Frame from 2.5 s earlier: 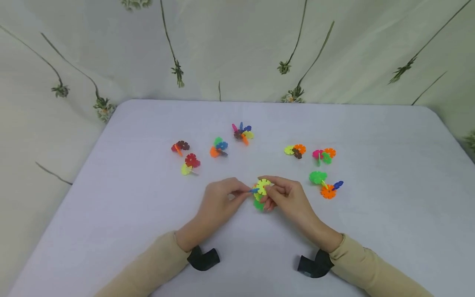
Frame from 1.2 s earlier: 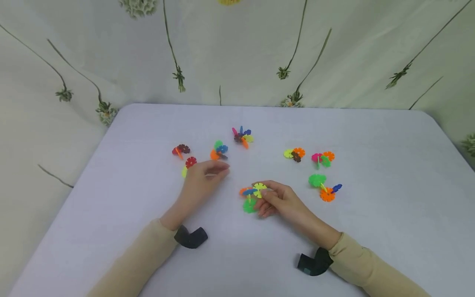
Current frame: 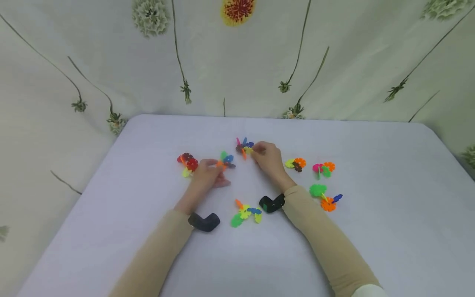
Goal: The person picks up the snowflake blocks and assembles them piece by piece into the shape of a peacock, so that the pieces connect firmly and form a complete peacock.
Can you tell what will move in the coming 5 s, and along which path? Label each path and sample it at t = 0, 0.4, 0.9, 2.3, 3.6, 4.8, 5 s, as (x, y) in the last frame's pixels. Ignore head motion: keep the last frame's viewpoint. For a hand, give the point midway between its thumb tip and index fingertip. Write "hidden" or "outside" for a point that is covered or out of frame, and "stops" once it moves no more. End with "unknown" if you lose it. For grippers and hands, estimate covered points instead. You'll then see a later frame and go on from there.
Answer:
orange snowflake with green, blue and brown pieces: (226, 162) (232, 168) (232, 162) (242, 165) (244, 160) (241, 162) (240, 163)
brown snowflake hub with pink, blue, yellow and orange spokes: (244, 148) (251, 159) (255, 185) (249, 187) (261, 174) stops
left hand: (211, 165) (220, 171) (223, 170) (232, 171) (238, 168) stops
right hand: (243, 151) (250, 162) (251, 188) (249, 187) (243, 185) (247, 184) (248, 184)

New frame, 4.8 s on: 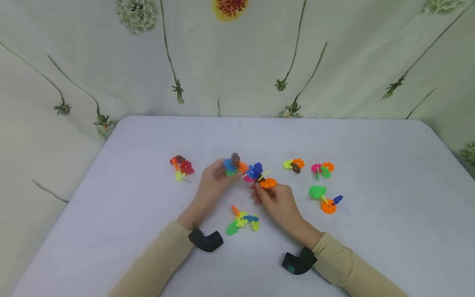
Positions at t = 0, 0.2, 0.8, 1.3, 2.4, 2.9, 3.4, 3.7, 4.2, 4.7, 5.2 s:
orange snowflake with green, blue and brown pieces: (236, 165) (235, 166) (230, 171) (232, 171) (230, 172) (232, 170) (232, 171) (232, 171) (230, 174) stops
left hand: (231, 169) (232, 168) (235, 172) (230, 169) (230, 173) (233, 172) (233, 173) (232, 173) (230, 178) (231, 179) (234, 179)

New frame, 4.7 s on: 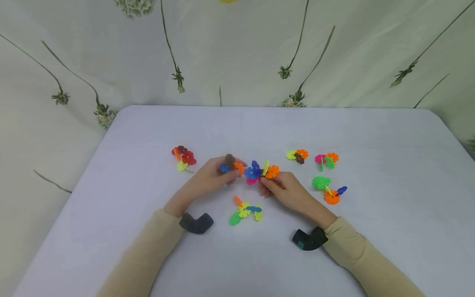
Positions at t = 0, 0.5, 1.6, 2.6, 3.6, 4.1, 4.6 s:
orange snowflake with green, blue and brown pieces: (233, 166) (236, 166) (241, 155) (240, 170) (256, 141) (252, 145) (252, 146)
brown snowflake hub with pink, blue, yellow and orange spokes: (260, 172) (261, 172) (264, 164) (264, 167) (270, 159) stops
red snowflake with orange and brown pieces: (179, 151) (179, 151) (179, 151) (166, 137) (239, 153) (236, 153) (235, 154)
right hand: (251, 185) (251, 184) (256, 178) (258, 171) (259, 162) stops

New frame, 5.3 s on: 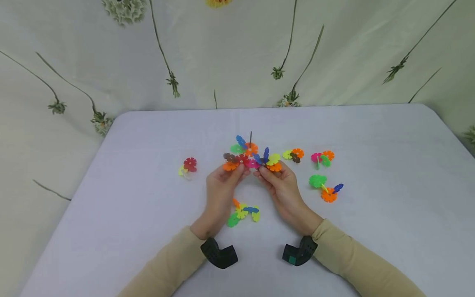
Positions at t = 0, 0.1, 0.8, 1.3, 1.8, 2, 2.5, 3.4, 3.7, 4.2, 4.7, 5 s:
orange snowflake with green, blue and brown pieces: (247, 147) (247, 147) (236, 144) (215, 138) (221, 141) (228, 143) (258, 152) (265, 164) (263, 163) (248, 145) (192, 108) (172, 98)
brown snowflake hub with pink, blue, yellow and orange spokes: (263, 163) (264, 163) (252, 161) (230, 155) (234, 158) (239, 162) (254, 177) (257, 188) (254, 186) (247, 172) (201, 135) (184, 127)
red snowflake with orange and brown pieces: (236, 161) (236, 161) (224, 162) (204, 156) (210, 157) (214, 156) (239, 155) (244, 164) (243, 163) (230, 152) (181, 125) (163, 120)
pink snowflake with green and orange pieces: (322, 158) (322, 158) (322, 158) (322, 158) (321, 160) (323, 151) (284, 169) (278, 181) (276, 182) (266, 161) (214, 114) (194, 104)
left hand: (234, 164) (235, 164) (240, 163) (223, 159) (226, 163) (231, 168) (241, 181) (243, 189) (241, 188) (234, 176) (192, 143) (176, 134)
right hand: (253, 166) (253, 166) (244, 168) (302, 149) (319, 161) (318, 155) (284, 171) (277, 180) (275, 182) (273, 158) (200, 155) (181, 160)

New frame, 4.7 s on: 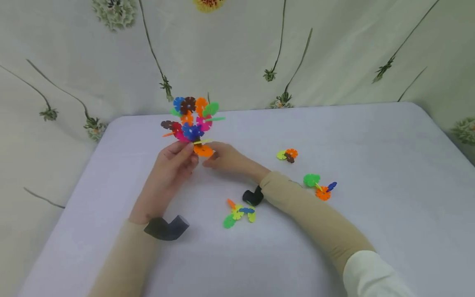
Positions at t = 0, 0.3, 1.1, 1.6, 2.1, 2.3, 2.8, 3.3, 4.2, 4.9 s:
orange snowflake with green, blue and brown pieces: (185, 111) (164, 101) (231, 141) (237, 149) (238, 153) (240, 155) (233, 146) (234, 147) (214, 138) (215, 141)
brown snowflake hub with pink, blue, yellow and orange spokes: (194, 137) (178, 130) (231, 166) (234, 172) (235, 173) (237, 175) (233, 167) (237, 170) (224, 159) (227, 160)
red snowflake with orange and brown pieces: (174, 128) (156, 123) (213, 152) (217, 157) (219, 160) (220, 162) (215, 157) (217, 157) (204, 154) (205, 158)
pink snowflake with green and orange pieces: (206, 116) (186, 107) (248, 153) (252, 160) (253, 163) (254, 165) (248, 152) (251, 154) (234, 140) (235, 141)
yellow snowflake with red and white pieces: (182, 170) (183, 169) (257, 179) (256, 181) (256, 182) (257, 184) (254, 171) (260, 173) (245, 154) (247, 154)
left hand: (185, 145) (170, 137) (218, 171) (221, 176) (222, 178) (224, 179) (222, 173) (227, 176) (217, 166) (218, 166)
right hand: (194, 157) (175, 163) (256, 176) (257, 179) (257, 179) (256, 180) (257, 172) (260, 175) (299, 152) (280, 161)

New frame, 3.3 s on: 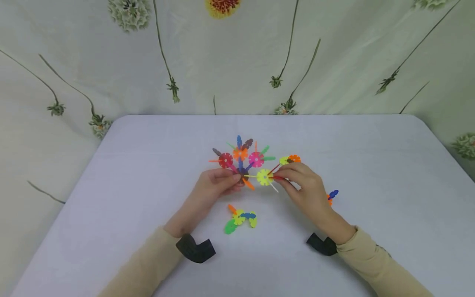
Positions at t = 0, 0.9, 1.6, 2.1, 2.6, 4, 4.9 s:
orange snowflake with green, blue and brown pieces: (240, 150) (220, 140) (221, 144) (218, 145) (222, 148) (221, 148) (229, 152)
brown snowflake hub with pink, blue, yellow and orange spokes: (242, 173) (229, 161) (232, 163) (235, 163) (239, 165) (238, 166) (243, 172)
red snowflake with orange and brown pieces: (223, 159) (210, 156) (210, 160) (212, 166) (214, 167) (214, 168) (220, 171)
pink snowflake with green and orange pieces: (258, 158) (240, 143) (241, 144) (239, 140) (241, 143) (241, 143) (250, 151)
yellow snowflake with red and white pieces: (266, 177) (251, 158) (253, 158) (255, 149) (259, 152) (258, 153) (264, 162)
yellow snowflake with orange and brown pieces: (290, 159) (290, 159) (292, 160) (272, 171) (269, 170) (269, 171) (269, 179)
left hand: (232, 179) (222, 168) (223, 169) (227, 167) (230, 169) (229, 169) (234, 176)
right hand: (265, 179) (303, 158) (284, 166) (273, 177) (268, 176) (268, 177) (265, 181)

